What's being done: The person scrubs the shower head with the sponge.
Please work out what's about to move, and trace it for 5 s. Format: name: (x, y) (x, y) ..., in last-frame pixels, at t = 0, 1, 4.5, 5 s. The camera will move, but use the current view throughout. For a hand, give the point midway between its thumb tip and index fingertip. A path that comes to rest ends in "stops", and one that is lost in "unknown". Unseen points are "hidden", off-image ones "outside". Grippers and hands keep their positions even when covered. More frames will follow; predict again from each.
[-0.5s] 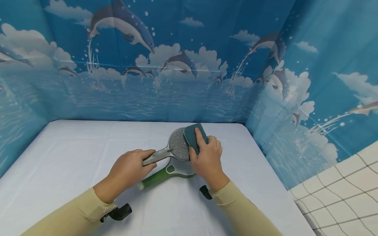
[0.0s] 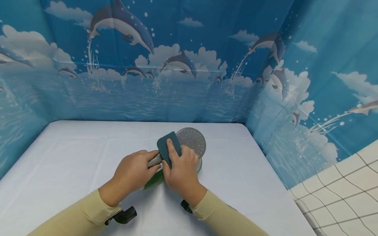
silver shower head: (178, 151) (174, 155) (168, 149) (168, 149)
teal sponge: (169, 147) (163, 152) (185, 137) (180, 144)
right hand: (173, 149) (165, 155) (188, 140) (184, 146)

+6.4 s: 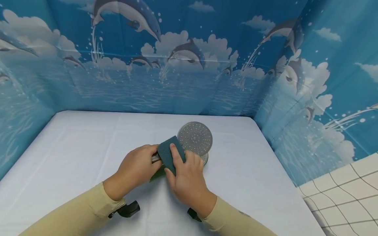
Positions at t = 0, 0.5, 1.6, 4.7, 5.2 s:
silver shower head: (180, 146) (173, 145) (173, 147) (173, 149) (168, 145)
teal sponge: (171, 151) (208, 136) (194, 142) hidden (187, 141)
left hand: (169, 156) (164, 156) (164, 158) (163, 156) (160, 155)
right hand: (177, 154) (209, 139) (197, 149) unknown

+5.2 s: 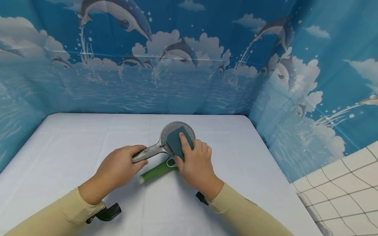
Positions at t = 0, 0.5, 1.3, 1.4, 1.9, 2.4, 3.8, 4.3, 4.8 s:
silver shower head: (162, 146) (160, 144) (158, 143) (157, 143) (160, 145) (161, 144) (172, 144) (169, 142) (165, 140)
teal sponge: (180, 141) (176, 145) (195, 133) (198, 132) (198, 136) (196, 136) hidden (181, 129) (185, 127)
right hand: (185, 144) (185, 146) (199, 136) (201, 135) (202, 138) (198, 140) unknown

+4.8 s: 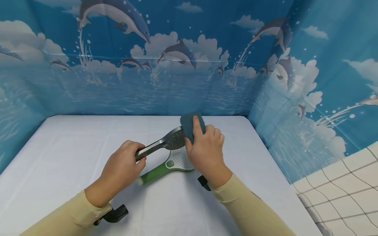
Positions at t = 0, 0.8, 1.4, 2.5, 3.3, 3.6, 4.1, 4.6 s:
teal sponge: (184, 128) (191, 126) (202, 125) (169, 136) (180, 134) (201, 130) (196, 131) (195, 131)

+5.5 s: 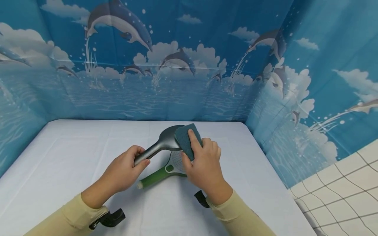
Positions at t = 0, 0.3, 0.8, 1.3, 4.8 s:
silver shower head: (162, 144) (163, 143) (165, 149) (172, 149) (171, 147)
teal sponge: (188, 139) (189, 139) (184, 140) (159, 153) hidden
right hand: (193, 140) (190, 141) (186, 143) (168, 154) unknown

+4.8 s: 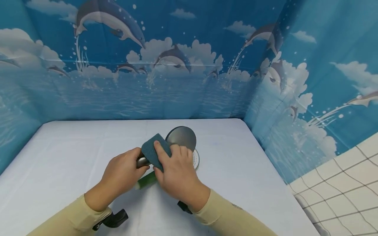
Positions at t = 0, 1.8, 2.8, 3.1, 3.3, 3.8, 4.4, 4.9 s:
silver shower head: (168, 147) (170, 150) (163, 156) (167, 153) (163, 157) (168, 150) (164, 156) (165, 158)
teal sponge: hidden hidden (183, 133) (159, 149) (188, 130) (158, 150) (187, 133) (181, 134)

